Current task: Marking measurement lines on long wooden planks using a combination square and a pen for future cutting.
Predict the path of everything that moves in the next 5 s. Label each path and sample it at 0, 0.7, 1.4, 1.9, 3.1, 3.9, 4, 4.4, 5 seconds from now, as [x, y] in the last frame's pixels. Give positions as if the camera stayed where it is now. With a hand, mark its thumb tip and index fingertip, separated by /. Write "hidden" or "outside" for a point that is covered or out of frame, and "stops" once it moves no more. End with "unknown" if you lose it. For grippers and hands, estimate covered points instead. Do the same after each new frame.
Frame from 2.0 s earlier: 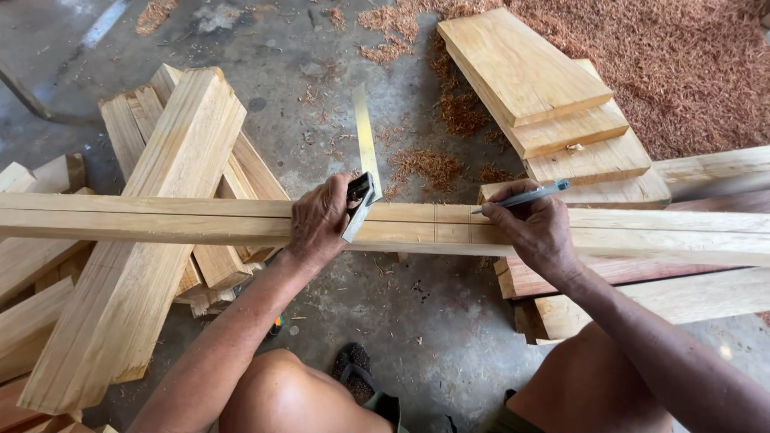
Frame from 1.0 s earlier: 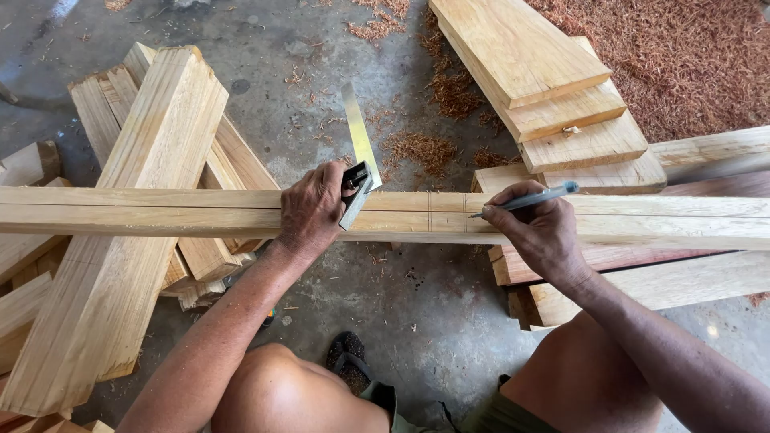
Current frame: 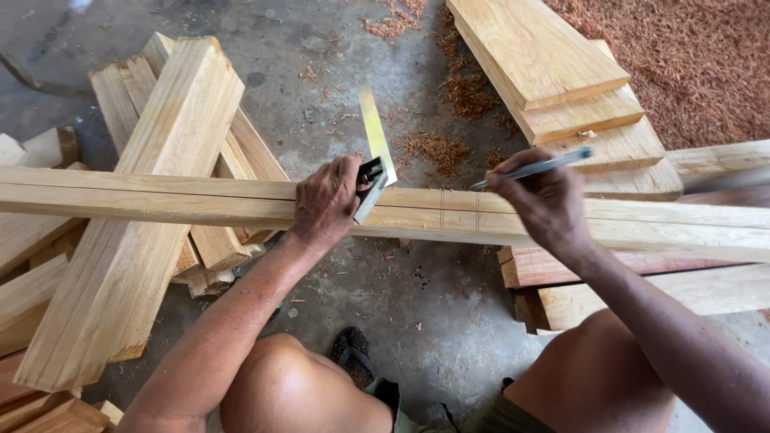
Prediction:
combination square with black head and steel blade: [377, 168] [378, 168] [378, 167] [378, 167] [454, 206] [318, 159] [317, 169] [318, 175] [316, 183]
gray-blue pen: [533, 168] [489, 178] [491, 189] [490, 191] [742, 162] [579, 187] [576, 186] [529, 201] [527, 198]
left hand: [372, 176]/[355, 169] [367, 177]/[354, 172] [365, 177]/[353, 172] [366, 178]/[352, 172] [398, 162]/[410, 195] [443, 201]/[448, 182] [439, 203]/[444, 183] stops
right hand: [498, 174]/[503, 170] [456, 194]/[462, 185] [458, 208]/[462, 202] [457, 209]/[460, 205] [683, 141]/[645, 149] [545, 193]/[549, 183] [550, 186]/[552, 182] [519, 205]/[520, 190] [521, 204]/[522, 190]

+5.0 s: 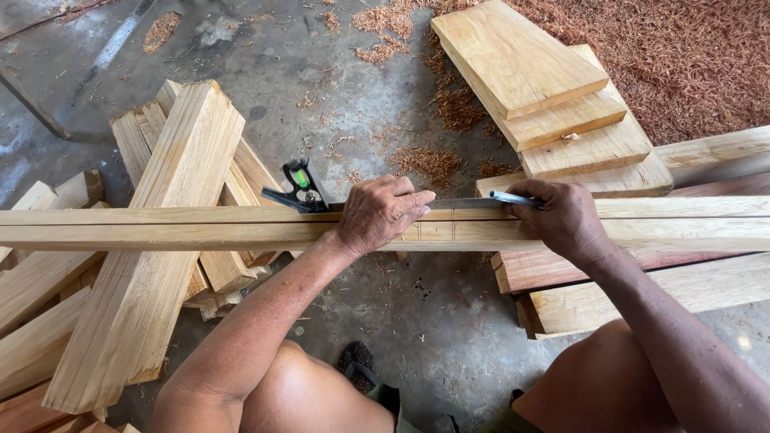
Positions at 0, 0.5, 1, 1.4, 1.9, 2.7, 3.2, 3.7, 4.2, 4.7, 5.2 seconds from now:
gray-blue pen: [515, 200] [516, 198] [518, 199] [517, 198] [518, 198] [519, 197] [519, 196] [548, 195] [518, 211] stops
right hand: [509, 206]/[509, 193] [511, 207]/[509, 195] [510, 208]/[511, 191] [511, 207]/[511, 196] [512, 209]/[513, 194] [511, 208]/[512, 191] [513, 207]/[512, 192] [527, 178]/[516, 196] [482, 219]/[490, 210] stops

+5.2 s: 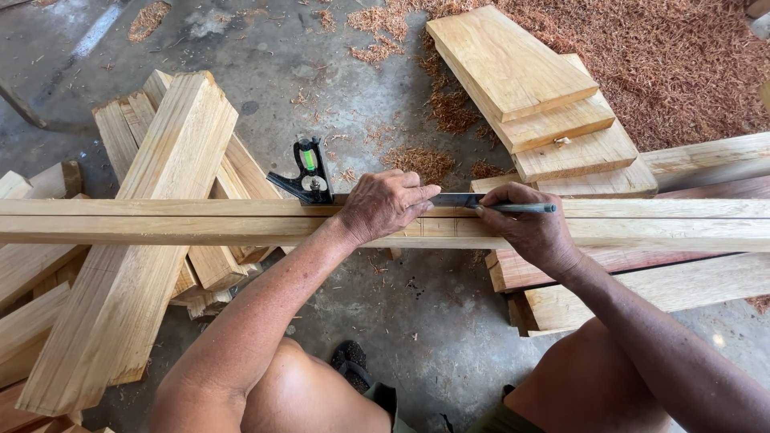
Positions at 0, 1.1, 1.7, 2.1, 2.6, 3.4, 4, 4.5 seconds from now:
gray-blue pen: [514, 208] [572, 184] [562, 197] [558, 199] [556, 199] [557, 200] [548, 202] [549, 201]
right hand: [482, 213]/[487, 205] [530, 187]/[538, 181] [524, 204]/[532, 199] [523, 208]/[531, 201] [522, 207]/[531, 201] [522, 207]/[529, 203] [514, 208]/[520, 204] [515, 208]/[522, 205]

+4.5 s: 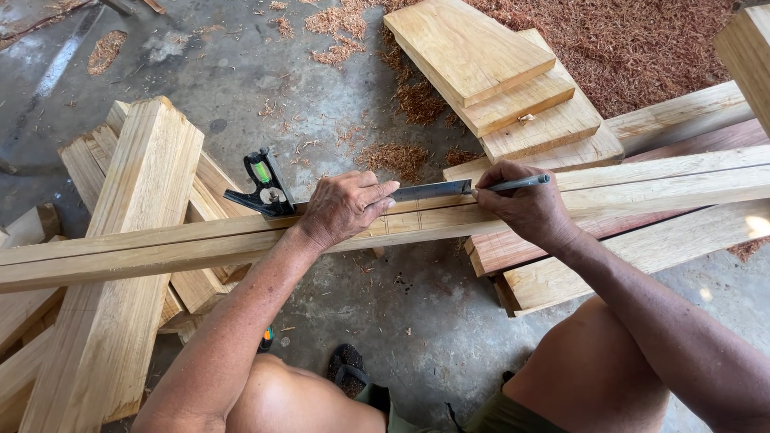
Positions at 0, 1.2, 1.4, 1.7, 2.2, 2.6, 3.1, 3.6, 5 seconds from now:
combination square with black head and steel blade: [282, 206] [276, 201] [255, 218] [257, 208] [277, 213] [286, 206] [302, 200] stops
gray-blue pen: [509, 185] [508, 183] [480, 181] [485, 182] [501, 189] [573, 179] [591, 185] [577, 185] [569, 182]
left hand: [390, 205]/[395, 186] [384, 212]/[392, 193] [369, 210]/[377, 183] [368, 207]/[371, 184] [387, 211]/[391, 193] [398, 201]/[401, 183] [416, 198]/[419, 179] [415, 201]/[420, 183] [416, 205]/[423, 186]
right hand: [478, 196]/[484, 192] [469, 190]/[475, 187] [459, 192]/[468, 183] [459, 194]/[469, 188] [471, 200]/[477, 192] [530, 181]/[538, 175] [545, 190]/[553, 183] [534, 189]/[541, 182] [530, 188]/[535, 182]

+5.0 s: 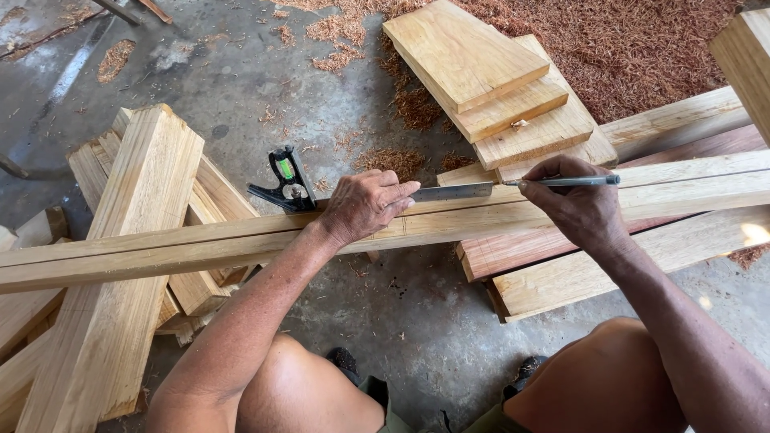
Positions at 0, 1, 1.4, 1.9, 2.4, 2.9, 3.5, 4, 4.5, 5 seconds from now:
combination square with black head and steel blade: [302, 201] [301, 201] [302, 199] [301, 199] [303, 201] [340, 194] [344, 197] stops
gray-blue pen: [562, 182] [538, 184] [538, 184] [536, 185] [575, 170] [605, 187] [599, 184] [595, 182] [595, 181] [593, 174]
left hand: [410, 205]/[416, 186] [410, 201]/[414, 184] [410, 201]/[414, 184] [409, 200]/[414, 182] [411, 198]/[415, 181] [452, 189]/[454, 172] [454, 198]/[460, 177] stops
right hand: [523, 188]/[529, 182] [506, 191]/[512, 187] [504, 191]/[511, 186] [503, 192]/[510, 187] [528, 180]/[532, 176] [561, 186]/[569, 180] [554, 186]/[562, 182] [551, 184]/[559, 180] [551, 186]/[559, 181] [549, 182]/[556, 176]

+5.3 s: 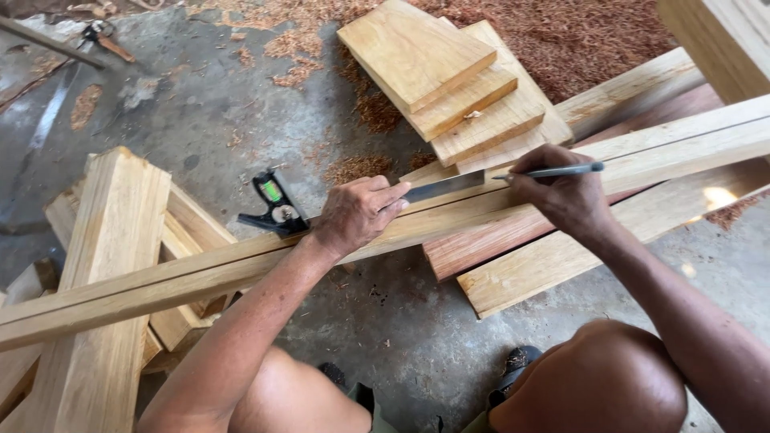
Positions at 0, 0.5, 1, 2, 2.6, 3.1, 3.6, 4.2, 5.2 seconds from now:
gray-blue pen: [550, 172] [542, 180] [538, 179] [539, 179] [529, 182] [528, 181] [529, 182] [515, 179] [493, 194]
right hand: [516, 178]/[522, 171] [507, 189]/[513, 180] [505, 188]/[511, 181] [503, 188]/[509, 181] [495, 191]/[502, 183] [495, 193]/[500, 183] [492, 193]/[497, 184] [474, 190]/[481, 181] [459, 205]/[465, 197]

